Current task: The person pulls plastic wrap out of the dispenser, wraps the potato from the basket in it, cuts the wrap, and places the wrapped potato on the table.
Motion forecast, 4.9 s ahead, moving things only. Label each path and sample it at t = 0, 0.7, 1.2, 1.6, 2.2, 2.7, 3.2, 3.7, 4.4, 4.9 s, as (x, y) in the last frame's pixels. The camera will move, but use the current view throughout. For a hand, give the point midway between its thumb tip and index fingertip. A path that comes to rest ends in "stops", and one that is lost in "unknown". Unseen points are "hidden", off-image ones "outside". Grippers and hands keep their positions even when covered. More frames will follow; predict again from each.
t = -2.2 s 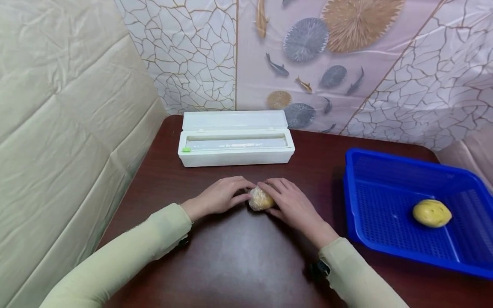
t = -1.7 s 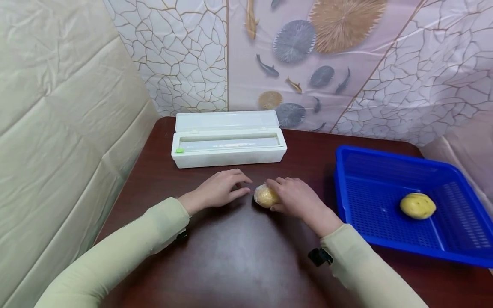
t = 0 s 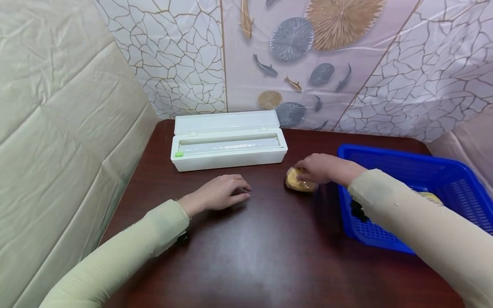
left hand: (255, 193) (253, 190) (247, 177) (229, 150) (206, 144) (205, 151) (202, 155) (202, 158) (204, 155) (201, 150)
right hand: (300, 174) (305, 176) (306, 168) (292, 147) (263, 144) (262, 147) (265, 151) (268, 153) stops

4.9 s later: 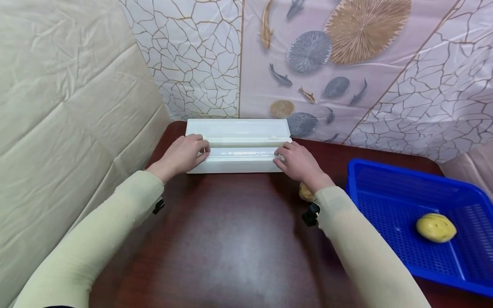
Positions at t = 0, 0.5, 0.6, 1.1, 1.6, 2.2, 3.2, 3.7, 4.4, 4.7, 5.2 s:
clear plastic wrap sheet: (242, 154) (241, 151) (240, 150) (240, 149) (240, 145) (240, 134) (244, 114) (242, 117) (243, 160) (243, 180) (244, 198)
left hand: (212, 153) (212, 144) (212, 143) (212, 140) (212, 136) (210, 119) (204, 78) (199, 81) (207, 156) (211, 189) (211, 223)
right hand: (280, 158) (279, 156) (279, 155) (279, 150) (281, 139) (287, 121) (303, 86) (306, 87) (310, 166) (305, 194) (292, 224)

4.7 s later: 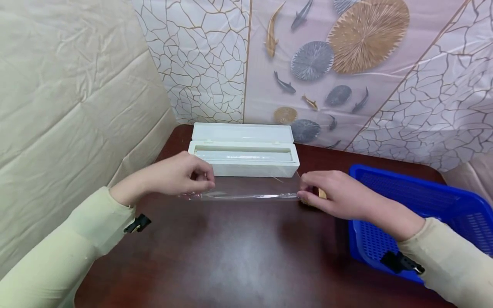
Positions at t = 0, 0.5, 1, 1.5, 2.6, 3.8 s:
clear plastic wrap sheet: (246, 181) (246, 199) (245, 200) (244, 201) (241, 201) (246, 200)
left hand: (215, 188) (214, 223) (214, 230) (210, 230) (213, 194) (219, 220)
right hand: (306, 196) (293, 226) (288, 231) (288, 234) (287, 230) (304, 211)

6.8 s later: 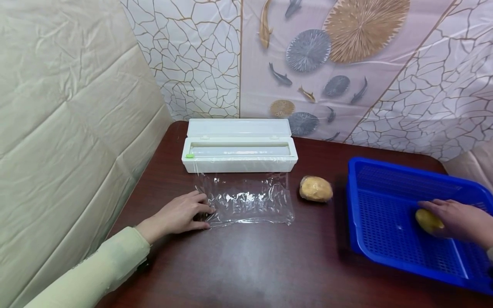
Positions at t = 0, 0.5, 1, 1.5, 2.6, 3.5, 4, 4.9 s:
yellow potato: (433, 221) (433, 219) (432, 217) (414, 179) (291, 160) (254, 189) (245, 193) (241, 196)

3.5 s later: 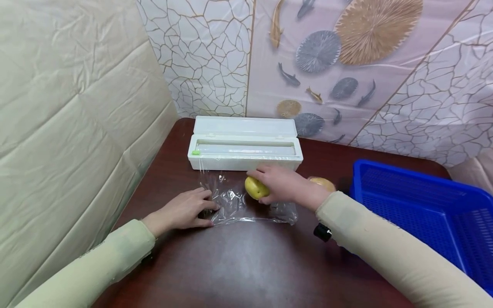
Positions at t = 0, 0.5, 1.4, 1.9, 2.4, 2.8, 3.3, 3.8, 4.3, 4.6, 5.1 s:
yellow potato: (260, 187) (251, 192) (247, 194) (247, 194) (247, 194) (247, 194) (247, 194) (247, 194) (246, 186) stops
clear plastic wrap sheet: (246, 197) (246, 197) (246, 197) (247, 197) (246, 196) (247, 197) (246, 192) (245, 186) (245, 183) (245, 184) (252, 181)
left hand: (221, 216) (221, 216) (222, 216) (223, 215) (217, 223) (212, 223) (211, 214) (210, 194) (207, 190) (213, 189) (248, 187)
right hand: (259, 187) (251, 190) (256, 190) (282, 218) (288, 224) (289, 220) (291, 215) (291, 196) (289, 186) stops

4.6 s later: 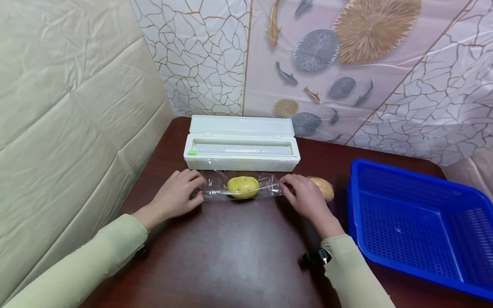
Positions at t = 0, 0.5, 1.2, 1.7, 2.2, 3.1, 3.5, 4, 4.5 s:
yellow potato: (243, 187) (243, 187) (242, 184) (241, 181) (243, 179) (243, 176) (243, 175) (243, 173) (244, 170)
clear plastic wrap sheet: (242, 184) (249, 182) (247, 181) (242, 177) (242, 174) (242, 170) stops
left hand: (209, 189) (245, 187) (243, 180) (243, 176) (243, 175) (242, 179) (243, 177) (245, 174) (246, 170)
right hand: (286, 184) (285, 183) (272, 188) (256, 186) (254, 181) (253, 175) (254, 172) (253, 170) (255, 166)

